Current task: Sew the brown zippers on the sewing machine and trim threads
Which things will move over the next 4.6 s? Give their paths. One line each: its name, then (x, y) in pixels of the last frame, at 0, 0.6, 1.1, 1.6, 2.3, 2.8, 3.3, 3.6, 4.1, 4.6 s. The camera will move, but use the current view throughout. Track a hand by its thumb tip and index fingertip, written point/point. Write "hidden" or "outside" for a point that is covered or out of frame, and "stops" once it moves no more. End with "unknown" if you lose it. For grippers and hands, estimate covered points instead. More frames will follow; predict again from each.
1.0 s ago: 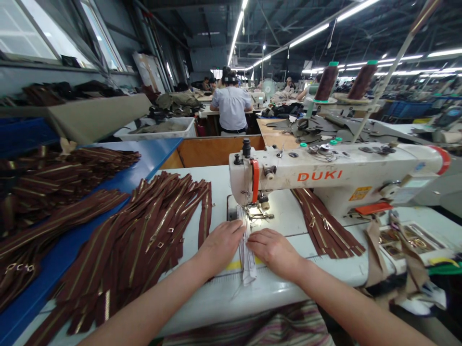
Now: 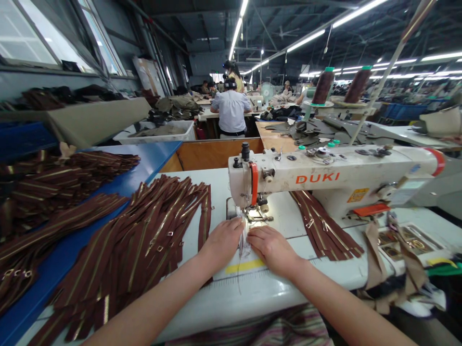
white fabric strip: (243, 234) (243, 232) (235, 261) (192, 314) (261, 273) hidden hidden hidden hidden hidden
brown zipper with gold teeth: (204, 229) (204, 229) (204, 229) (204, 229) (204, 229) (204, 229) (210, 236) (213, 234) (217, 242) (206, 259)
left hand: (235, 233)/(246, 228) (237, 231)/(246, 228) (227, 286)/(240, 272) (224, 313)/(232, 302) (237, 299)/(238, 286) (197, 284)/(198, 261) (214, 285)/(217, 265) (215, 293)/(223, 276) (194, 287)/(201, 279) (161, 292)/(165, 284)
right hand: (249, 246)/(246, 244) (250, 243)/(247, 243) (235, 309)/(233, 310) (232, 322)/(218, 309) (310, 276)/(307, 285) unknown

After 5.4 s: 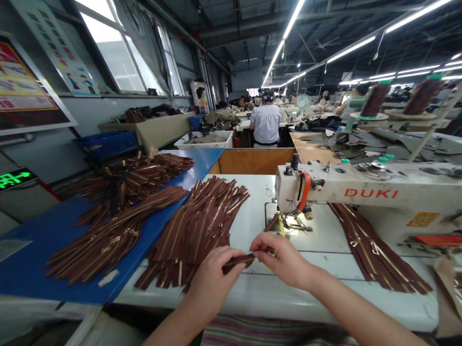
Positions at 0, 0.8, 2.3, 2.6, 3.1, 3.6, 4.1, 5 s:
brown zipper with gold teeth: (244, 259) (253, 279) (271, 276) (270, 275) (270, 276) (272, 277) (285, 273) (297, 268)
left hand: (241, 263)/(245, 258) (254, 269)/(252, 274) (281, 270)/(274, 274) (282, 270)/(275, 272) (279, 267)/(273, 270) (274, 262)/(267, 257) (305, 269)/(298, 267) (343, 279)/(326, 273)
right hand: (256, 254)/(252, 256) (258, 270)/(255, 275) (286, 275)/(282, 285) (286, 275)/(284, 285) (291, 271)/(282, 271) (291, 265)/(288, 281) (316, 281)/(312, 284) (338, 268)/(337, 282)

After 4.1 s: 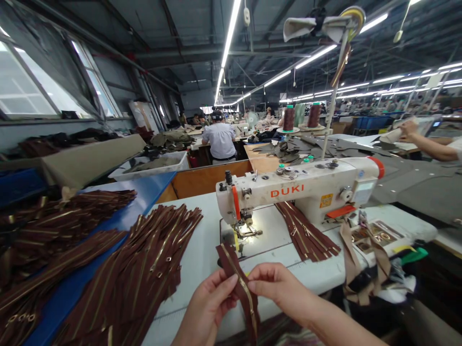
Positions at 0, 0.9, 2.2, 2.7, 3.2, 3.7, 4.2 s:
brown zipper with gold teeth: (243, 288) (257, 278) (229, 255) stops
thin-framed eyeglasses: hidden hidden hidden hidden (376, 303) (320, 306) (309, 302)
left hand: (240, 278)/(240, 278) (276, 274)/(268, 273) unknown
right hand: (246, 286)/(250, 290) (275, 264)/(277, 278) (388, 269)/(387, 273) (426, 265)/(428, 274) (412, 301)/(401, 305) (344, 292)/(339, 299) (330, 292)/(325, 300)

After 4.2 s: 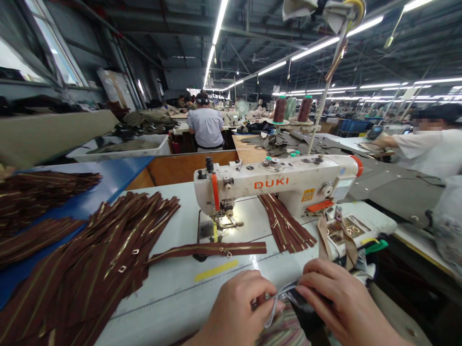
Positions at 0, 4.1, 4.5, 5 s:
brown zipper with gold teeth: (207, 250) (228, 275) (229, 282) (224, 283)
pink-handled thread snips: hidden hidden (297, 251) (233, 263)
left hand: (275, 305)/(275, 308) (212, 286)/(216, 278) (213, 291)/(218, 280) (208, 289)/(220, 286)

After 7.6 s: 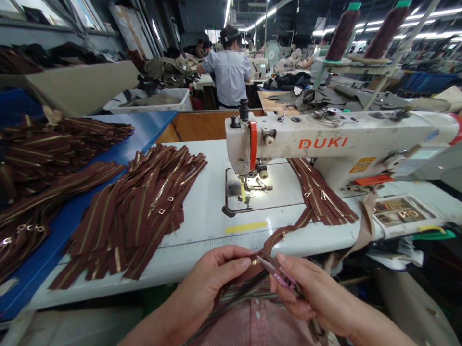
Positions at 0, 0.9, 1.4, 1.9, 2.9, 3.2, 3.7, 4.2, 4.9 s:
brown zipper with gold teeth: (255, 261) (256, 263) (258, 266) (261, 269) (260, 265) stops
pink-handled thread snips: (276, 272) (273, 266) (275, 267) (280, 258) (290, 236) (288, 238) (273, 247) (279, 260) (275, 271)
left hand: (252, 263)/(255, 259) (256, 265)/(257, 267) (258, 265)/(259, 267) (262, 273)/(260, 279) (256, 269)/(254, 275) (254, 269)/(253, 274) (254, 266)/(256, 264) (260, 266)/(261, 262) (260, 267)/(260, 267)
right hand: (278, 254)/(273, 288) (278, 253)/(272, 286) (277, 253)/(275, 286) (281, 239)/(281, 273) (276, 247)/(283, 258) (274, 245)/(276, 253) (261, 253)/(273, 268) (279, 248)/(277, 278) (277, 258)/(279, 293)

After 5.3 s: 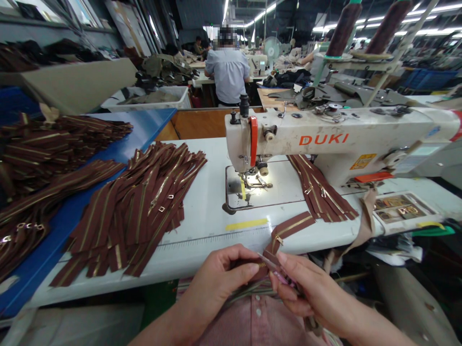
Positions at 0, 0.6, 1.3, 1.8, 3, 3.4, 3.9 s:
pink-handled thread snips: (276, 270) (277, 272) (280, 277) (290, 265) (279, 240) (269, 257) (280, 242)
left hand: (264, 269)/(263, 268) (261, 269)/(261, 266) (263, 270)/(262, 268) (263, 268)/(261, 267) (259, 267)/(257, 268) (259, 269)/(261, 268) (252, 265)/(254, 268)
right hand: (282, 250)/(280, 286) (278, 261)/(282, 294) (281, 260)/(284, 297) (289, 257)/(285, 285) (267, 253)/(272, 262) (259, 261)/(264, 273) (267, 252)/(274, 262)

